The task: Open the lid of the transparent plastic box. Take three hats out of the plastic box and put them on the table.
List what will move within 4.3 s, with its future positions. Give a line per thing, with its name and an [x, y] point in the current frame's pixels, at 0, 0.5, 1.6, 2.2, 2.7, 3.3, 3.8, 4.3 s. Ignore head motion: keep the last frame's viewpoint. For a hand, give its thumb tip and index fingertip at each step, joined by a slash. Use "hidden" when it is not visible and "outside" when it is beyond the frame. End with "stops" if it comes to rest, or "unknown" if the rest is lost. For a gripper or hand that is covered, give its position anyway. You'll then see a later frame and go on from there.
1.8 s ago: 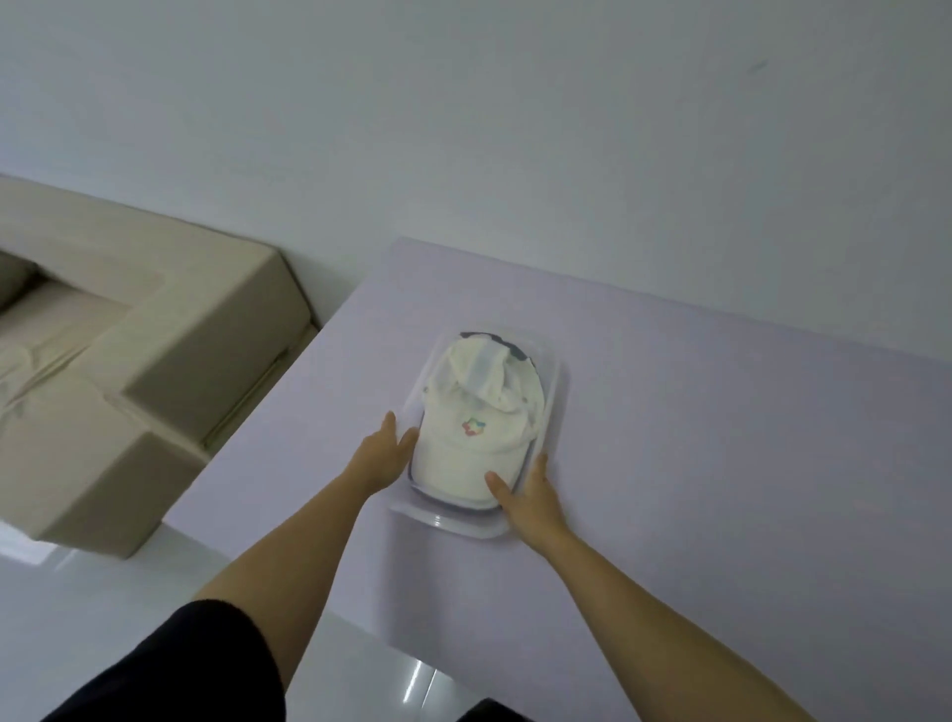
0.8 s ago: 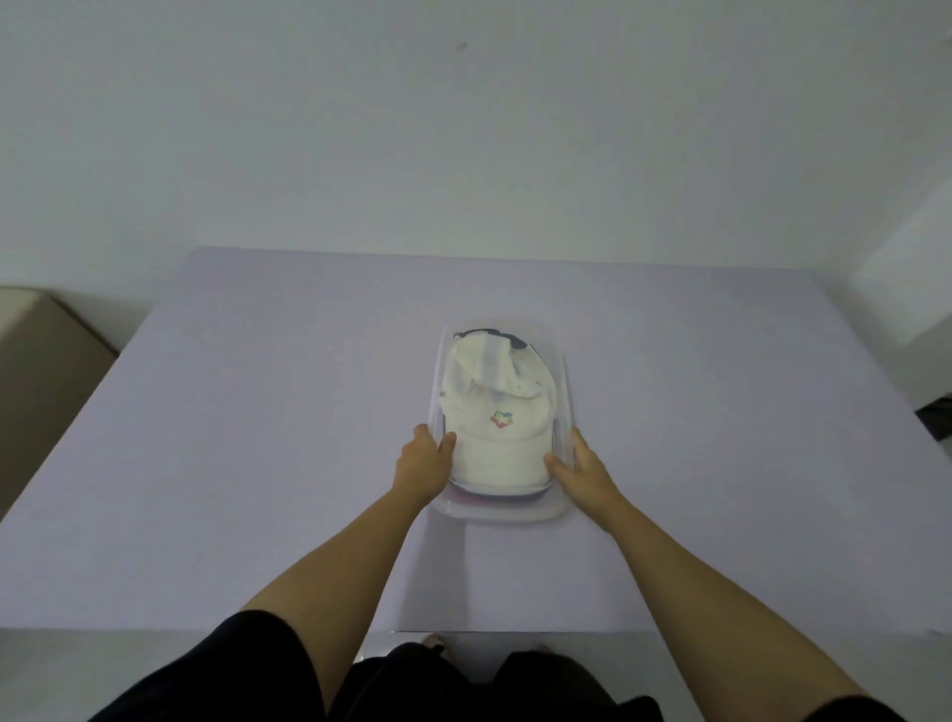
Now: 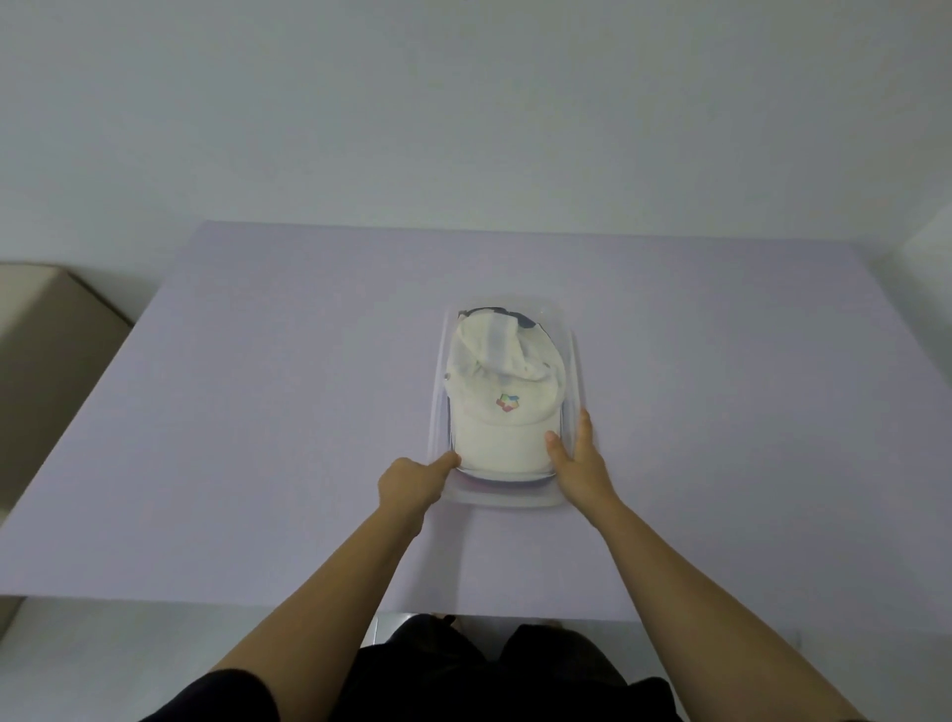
transparent plastic lid: [507, 400] [506, 403] [365, 406] [380, 414] stops
white cap with colorful logo: [506, 395] [506, 395] [506, 395] [506, 395] [501, 394] [527, 324] [662, 260] [632, 294]
left hand: [455, 456]/[429, 485] [457, 456]/[428, 478] [296, 457]/[292, 438] [329, 465]/[297, 447] [445, 409]/[430, 388] [497, 316]/[505, 308] [614, 237]/[605, 240] [612, 297]/[589, 288]
right hand: [549, 431]/[582, 407] [548, 433]/[580, 410] [571, 466]/[580, 412] [563, 456]/[584, 408] [509, 491]/[495, 404] [571, 386]/[544, 341] [685, 312]/[690, 292] [658, 337]/[672, 333]

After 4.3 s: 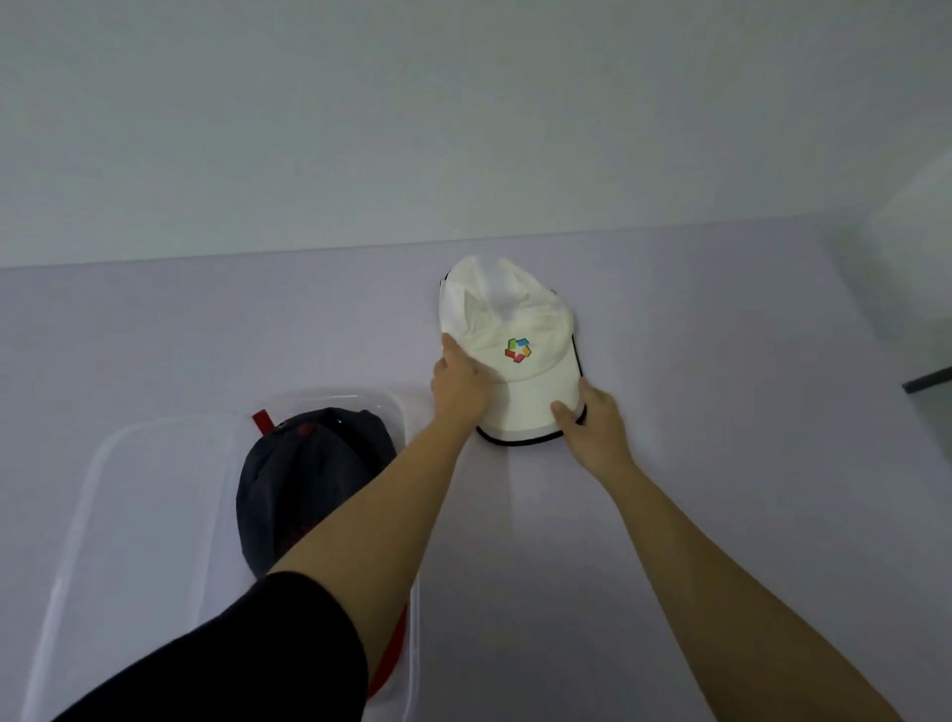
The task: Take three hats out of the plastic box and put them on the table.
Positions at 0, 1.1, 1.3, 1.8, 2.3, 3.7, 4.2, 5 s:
dark gray cap with maroon brim: [315, 506] [328, 524] [318, 506] [486, 487] [555, 536] [562, 539] stops
red cap with black patch: [387, 662] [387, 662] [387, 662] [387, 662] [387, 662] [340, 567] [419, 556] [719, 451]
left hand: [479, 362]/[455, 340] [247, 493]/[245, 508] [174, 491]/[182, 505] [445, 596]/[384, 482] [546, 593]/[457, 526] [321, 560]/[279, 549] [400, 543]/[334, 537] [708, 447]/[682, 416]
right hand: [552, 404]/[575, 385] [317, 565]/[370, 502] [323, 589]/[415, 534] [520, 613]/[540, 595] [599, 601]/[613, 597] [402, 637]/[437, 562] [431, 679]/[522, 545] [724, 539]/[777, 475]

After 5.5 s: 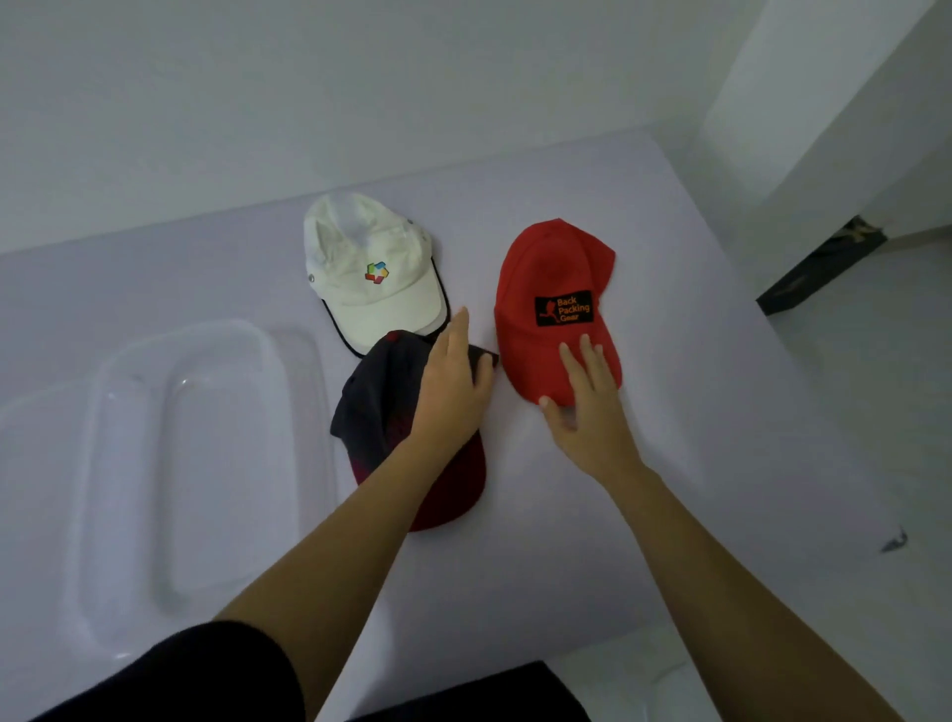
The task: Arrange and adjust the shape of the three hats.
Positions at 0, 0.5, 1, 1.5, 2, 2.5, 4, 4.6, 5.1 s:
dark gray cap with maroon brim: [402, 424] [404, 433] [409, 433] [412, 439] [410, 455] [395, 453] [375, 443] [376, 443] [391, 439]
left hand: [487, 352]/[459, 306] [440, 530]/[390, 464] [427, 523]/[394, 469] [409, 519]/[402, 461] [398, 530]/[370, 469] [390, 518]/[341, 463] [370, 518]/[340, 454] [373, 504]/[325, 442] [289, 379]/[268, 324]
right hand: [544, 400]/[566, 348] [466, 526]/[466, 457] [482, 504]/[487, 441] [492, 512]/[489, 463] [464, 513]/[461, 442] [434, 516]/[432, 440] [434, 499]/[438, 412] [402, 516]/[420, 425] [438, 498]/[406, 454]

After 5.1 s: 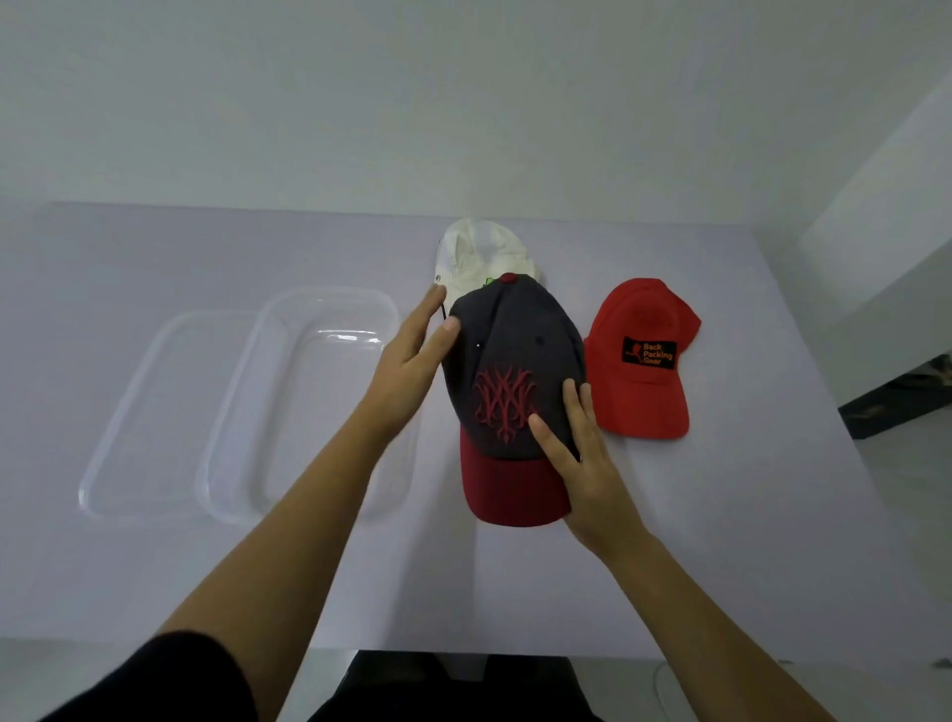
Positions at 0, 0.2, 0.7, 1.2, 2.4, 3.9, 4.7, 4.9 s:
dark gray cap with maroon brim: [515, 397] [512, 402] [484, 415] [520, 437] [505, 489] [504, 499] stops
left hand: [461, 324]/[450, 286] [490, 341]/[497, 314] [481, 328]/[486, 338] [504, 378]/[505, 381] [463, 417]/[464, 443] [445, 449]/[457, 469] [454, 436]/[442, 466] [461, 429]/[466, 453]
right hand: [534, 461]/[533, 405] [538, 461]/[535, 407] [584, 407]/[578, 361] [580, 372]/[562, 376] [541, 419]/[540, 443] [554, 455]/[552, 471] [547, 443]/[543, 470] [548, 441]/[539, 444]

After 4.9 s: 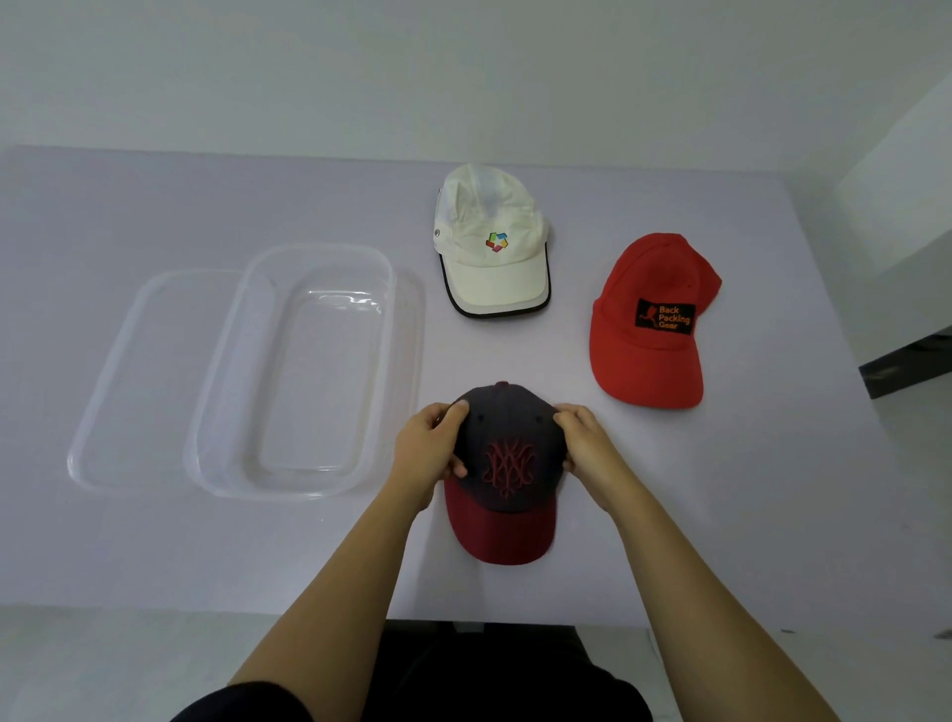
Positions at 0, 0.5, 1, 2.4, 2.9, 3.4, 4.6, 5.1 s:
dark gray cap with maroon brim: [506, 470] [503, 474] [501, 473] [522, 457] stops
red cap with black patch: [653, 320] [653, 320] [653, 320] [653, 320] [656, 323] [683, 338] [704, 325] [685, 361]
left hand: [463, 399]/[468, 423] [464, 395]/[466, 423] [452, 390]/[456, 425] [593, 370]/[586, 328] [639, 406]/[633, 355] [676, 401]/[642, 343] [581, 387]/[608, 308] [713, 284]/[678, 297]
right hand: [554, 411]/[544, 413] [541, 396]/[543, 424] [534, 395]/[537, 402] [666, 405]/[705, 359] [680, 419]/[707, 376] [713, 404]/[711, 372] [717, 413]/[750, 344] [713, 437]/[713, 370]

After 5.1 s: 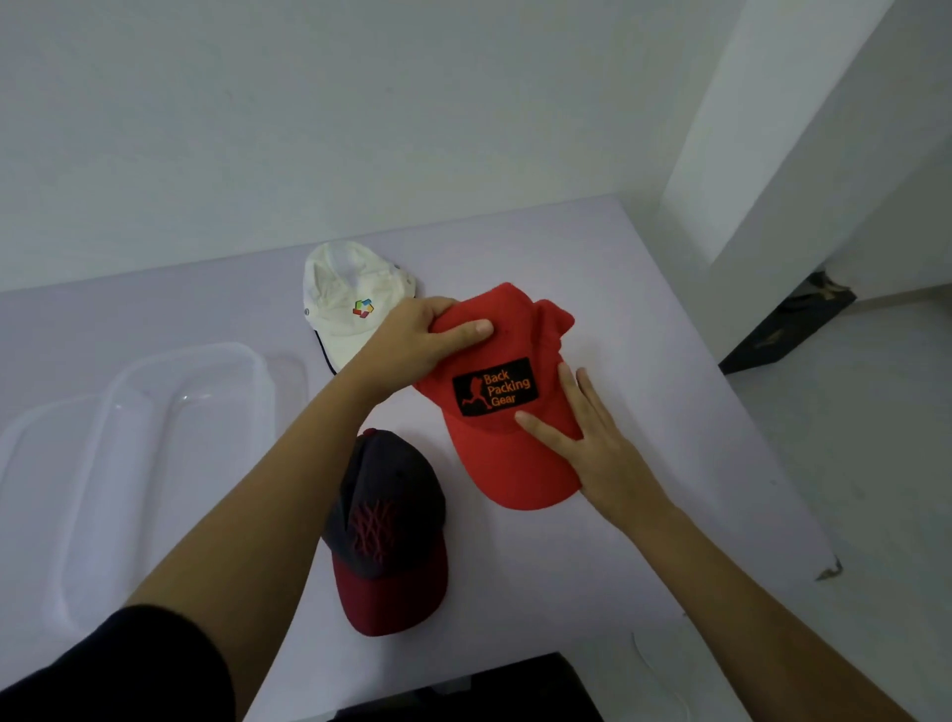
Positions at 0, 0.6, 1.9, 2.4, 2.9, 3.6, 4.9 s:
red cap with black patch: [503, 392] [526, 449] [550, 451] [560, 435] [537, 459] [538, 448] [538, 448]
left hand: [494, 323]/[473, 340] [526, 336]/[506, 332] [500, 387]/[500, 410] [527, 376]/[535, 384] [500, 389]/[486, 396] [431, 331]/[432, 328] [339, 355]/[316, 307]
right hand: [563, 450]/[523, 396] [596, 369]/[550, 383] [580, 389]/[576, 406] [581, 363]/[582, 384] [565, 398]/[569, 407] [531, 337]/[528, 323] [391, 347]/[396, 296]

